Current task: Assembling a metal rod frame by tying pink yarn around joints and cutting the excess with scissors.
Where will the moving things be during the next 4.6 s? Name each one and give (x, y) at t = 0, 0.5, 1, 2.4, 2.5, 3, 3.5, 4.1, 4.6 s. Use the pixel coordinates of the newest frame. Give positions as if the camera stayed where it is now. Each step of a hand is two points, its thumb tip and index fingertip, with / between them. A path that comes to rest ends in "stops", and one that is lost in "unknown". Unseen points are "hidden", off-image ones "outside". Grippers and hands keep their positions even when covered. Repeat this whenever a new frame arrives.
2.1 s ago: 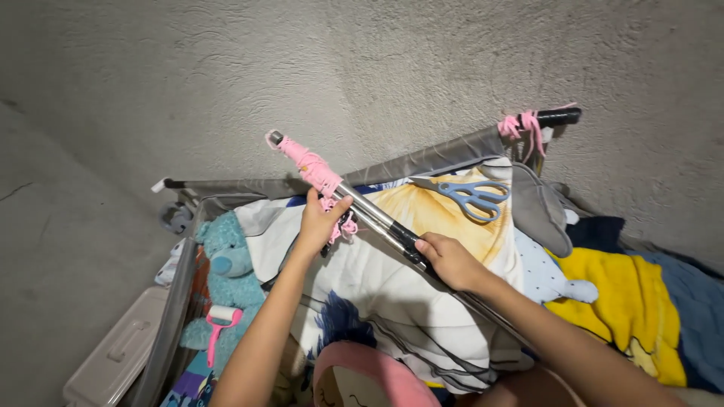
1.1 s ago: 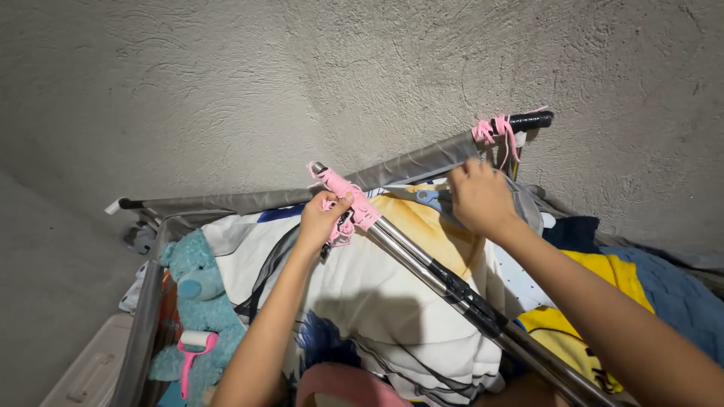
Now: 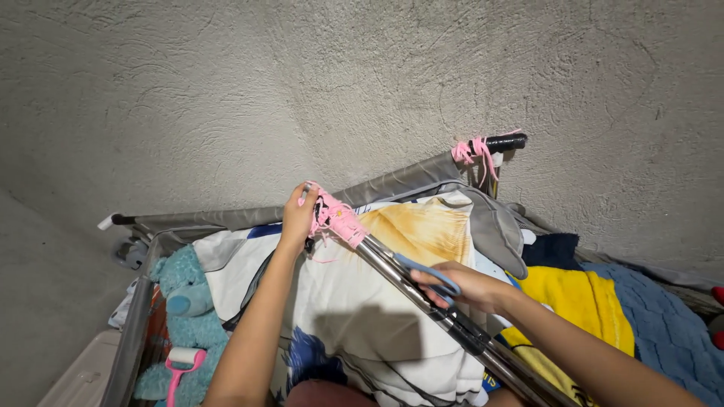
blue-handled scissors: (414, 269) (403, 266) (402, 265) (406, 237) (412, 256) (403, 259) (385, 219) (400, 250) (397, 244)
metal rod with long black tape wrap: (443, 305) (441, 302) (450, 303) (436, 291) (441, 295) (448, 304) (444, 292) stops
pink yarn bundle with black piece: (336, 218) (334, 221) (341, 223) (338, 228) (341, 227) (342, 230) (345, 228) (345, 225) (356, 223)
left hand: (315, 187)/(311, 182) (314, 194)/(310, 189) (317, 195)/(317, 190) (319, 203)/(316, 200) (320, 202)/(317, 198) (318, 207)/(318, 200) (324, 205)/(320, 201) (355, 231)/(338, 229) (353, 228)/(369, 224)
right hand: (415, 272)/(426, 290) (393, 271)/(416, 289) (389, 282)/(399, 287) (398, 257)/(434, 253) (399, 277)/(431, 284) (398, 263)/(417, 282) (411, 231)/(411, 222) (395, 247)/(410, 275) (383, 255)/(409, 270)

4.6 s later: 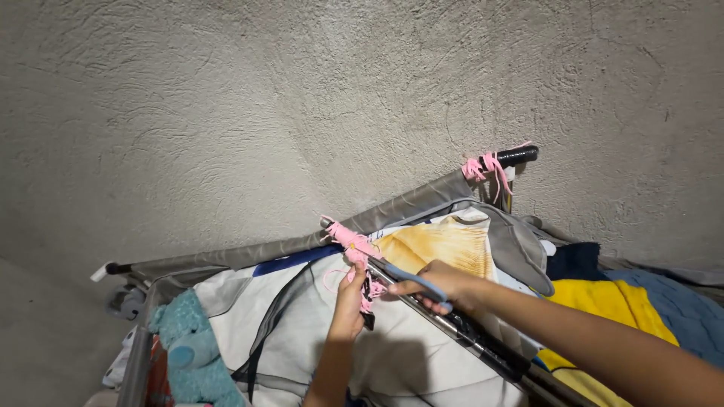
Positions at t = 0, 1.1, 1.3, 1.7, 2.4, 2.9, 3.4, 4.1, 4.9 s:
blue-handled scissors: (405, 277) (404, 281) (407, 276) (419, 281) (398, 284) (401, 249) (404, 285) (389, 254) (411, 275)
left hand: (357, 262)/(374, 256) (365, 270)/(379, 264) (363, 270)/(376, 263) (340, 255)/(375, 244) (346, 262)/(376, 258) (349, 265)/(381, 254) stops
right hand: (391, 289)/(419, 301) (391, 297)/(418, 306) (397, 296)/(422, 301) (413, 282)/(433, 307) (393, 304)/(421, 309) (395, 274)/(420, 257) (398, 297)/(422, 301) (395, 274)/(412, 242) (412, 299)/(434, 297)

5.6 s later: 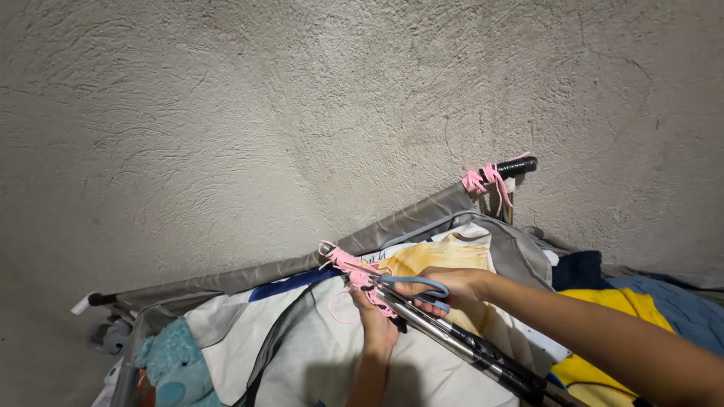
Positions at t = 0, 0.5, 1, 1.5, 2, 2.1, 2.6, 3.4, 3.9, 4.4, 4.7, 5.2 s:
blue-handled scissors: (402, 283) (398, 279) (386, 282) (385, 284) (382, 274) (384, 269) (383, 262) (381, 264) (380, 265) (438, 277) (427, 273) (433, 277)
metal rod with long black tape wrap: (456, 331) (459, 335) (453, 334) (452, 334) (458, 338) (458, 335) (460, 335) (457, 337) (455, 337) (457, 335) (464, 331) (392, 287)
metal rod with two black bands: (480, 363) (480, 366) (476, 364) (476, 363) (480, 370) (481, 367) (482, 366) (478, 366) (477, 369) (477, 366) (468, 357) (389, 302)
left hand: (349, 286)/(375, 268) (350, 293)/(375, 270) (351, 294)/(373, 277) (353, 296)/(374, 277) (356, 297)/(380, 279) (356, 298)/(381, 283) (353, 292)/(376, 281) (354, 298)/(379, 288) (351, 295)/(375, 278) (345, 286)/(345, 272) (356, 278)/(353, 273) (340, 283)/(343, 274)
right hand: (399, 285)/(421, 307) (392, 301)/(421, 299) (386, 306)/(414, 307) (380, 306)/(407, 310) (377, 295)/(406, 291) (376, 293)/(408, 288) (375, 287)/(405, 281) (374, 289)/(401, 287) (364, 283)/(398, 278) (446, 299)/(458, 295) (425, 284)/(434, 272) (395, 306)/(398, 291)

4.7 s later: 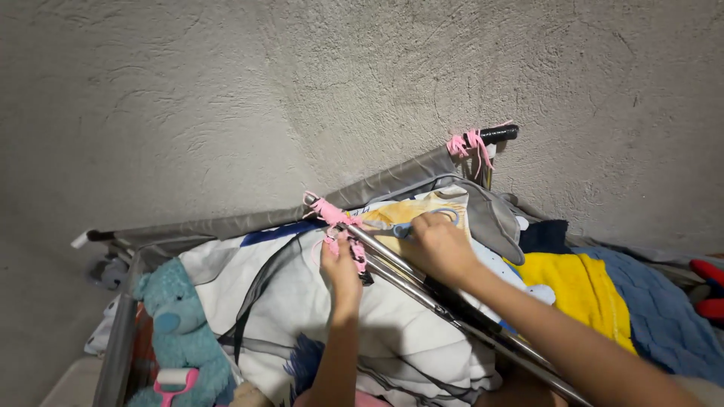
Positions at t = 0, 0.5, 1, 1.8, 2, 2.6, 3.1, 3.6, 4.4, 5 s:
metal rod with long black tape wrap: (443, 292) (377, 246) (378, 240) (375, 234) (381, 242) (441, 280) (374, 242) (354, 234) (393, 289) (400, 266)
metal rod with two black bands: (443, 313) (372, 259) (380, 261) (381, 251) (500, 274) (450, 235) (527, 291) stops
pink yarn bundle with black piece: (343, 231) (339, 235) (335, 226) (337, 214) (342, 212) (340, 214) (334, 224) (329, 222) (316, 224) (310, 236)
left hand: (342, 236)/(340, 231) (327, 240)/(331, 231) (352, 233)/(337, 219) (354, 226)/(343, 216) (351, 227)/(345, 213) (355, 212)/(339, 208) (337, 225)/(326, 217) (328, 227)/(330, 222) (297, 210)/(310, 215) (284, 227)/(290, 227)
right hand: (409, 244)/(419, 233) (378, 263)/(382, 249) (386, 248)/(383, 238) (389, 246)/(389, 225) (407, 240)/(400, 223) (448, 240)/(449, 222) (378, 252)/(390, 244) (354, 231)/(360, 241) (342, 262)/(351, 269) (355, 238)/(359, 259)

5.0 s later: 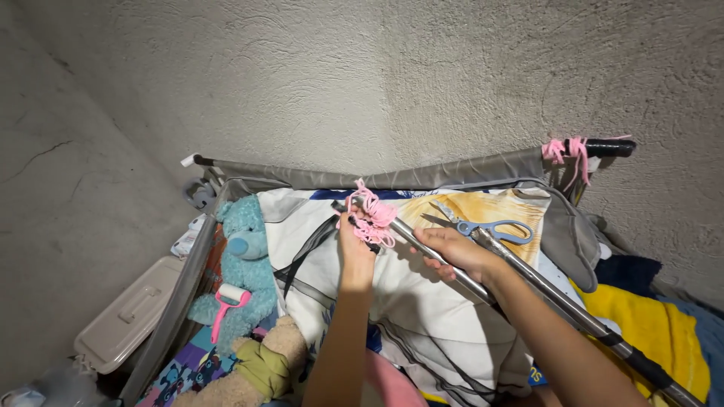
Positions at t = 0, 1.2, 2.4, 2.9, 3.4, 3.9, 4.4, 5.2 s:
metal rod with long black tape wrap: (455, 271) (460, 277) (402, 247) (411, 246) (466, 277) (478, 262) (478, 263) (493, 263)
pink yarn bundle with black piece: (371, 218) (374, 205) (355, 206) (315, 217) (369, 208) (308, 191) (397, 208) (309, 174)
left hand: (349, 203)/(355, 204) (372, 185)/(379, 189) (340, 187)/(340, 184) (320, 191)/(320, 176) (361, 203)/(368, 197) (295, 175)/(300, 170) (387, 205)/(400, 194) (297, 157)/(296, 151)
right hand: (417, 231)/(416, 253) (399, 221)/(406, 241) (394, 254)/(409, 254) (400, 255)/(417, 257) (413, 245)/(430, 257) (431, 233)/(446, 250) (431, 232)/(448, 247) (452, 232)/(464, 252)

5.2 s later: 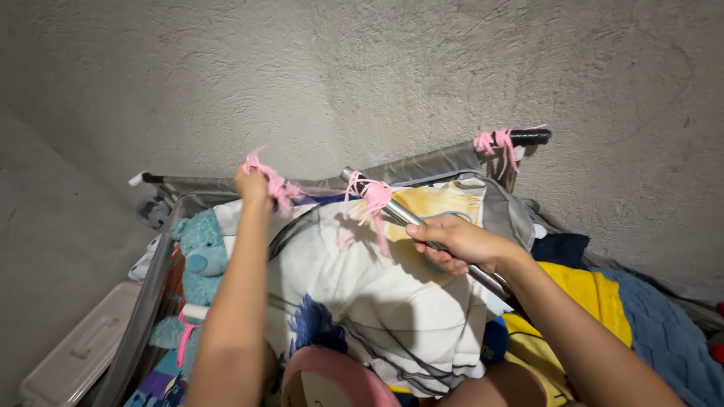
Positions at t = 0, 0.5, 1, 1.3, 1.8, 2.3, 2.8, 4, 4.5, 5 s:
metal rod with long black tape wrap: (452, 256) (461, 252) (450, 266) (458, 246) (468, 269) (462, 253) (451, 248) (466, 254) (462, 256) (496, 278)
pink yarn bundle with black piece: (274, 184) (387, 231) (340, 166) (327, 191) (298, 160) (236, 184) (333, 194) (384, 232) (356, 196) (294, 154)
left hand: (260, 168)/(258, 161) (401, 215)/(409, 194) (327, 152)/(337, 139) (305, 157)/(301, 159) (273, 137)/(274, 140) (219, 152)/(220, 146) (329, 175)/(337, 170) (394, 210)/(382, 179) (350, 168)/(355, 163) (261, 134)/(263, 138)
right hand: (411, 229)/(425, 248) (420, 228)/(432, 244) (404, 242)/(423, 258) (420, 220)/(438, 238) (431, 246)/(447, 268) (437, 234)/(447, 254) (422, 227)/(425, 255) (439, 223)/(443, 243) (430, 223)/(429, 252) (436, 257)/(454, 270)

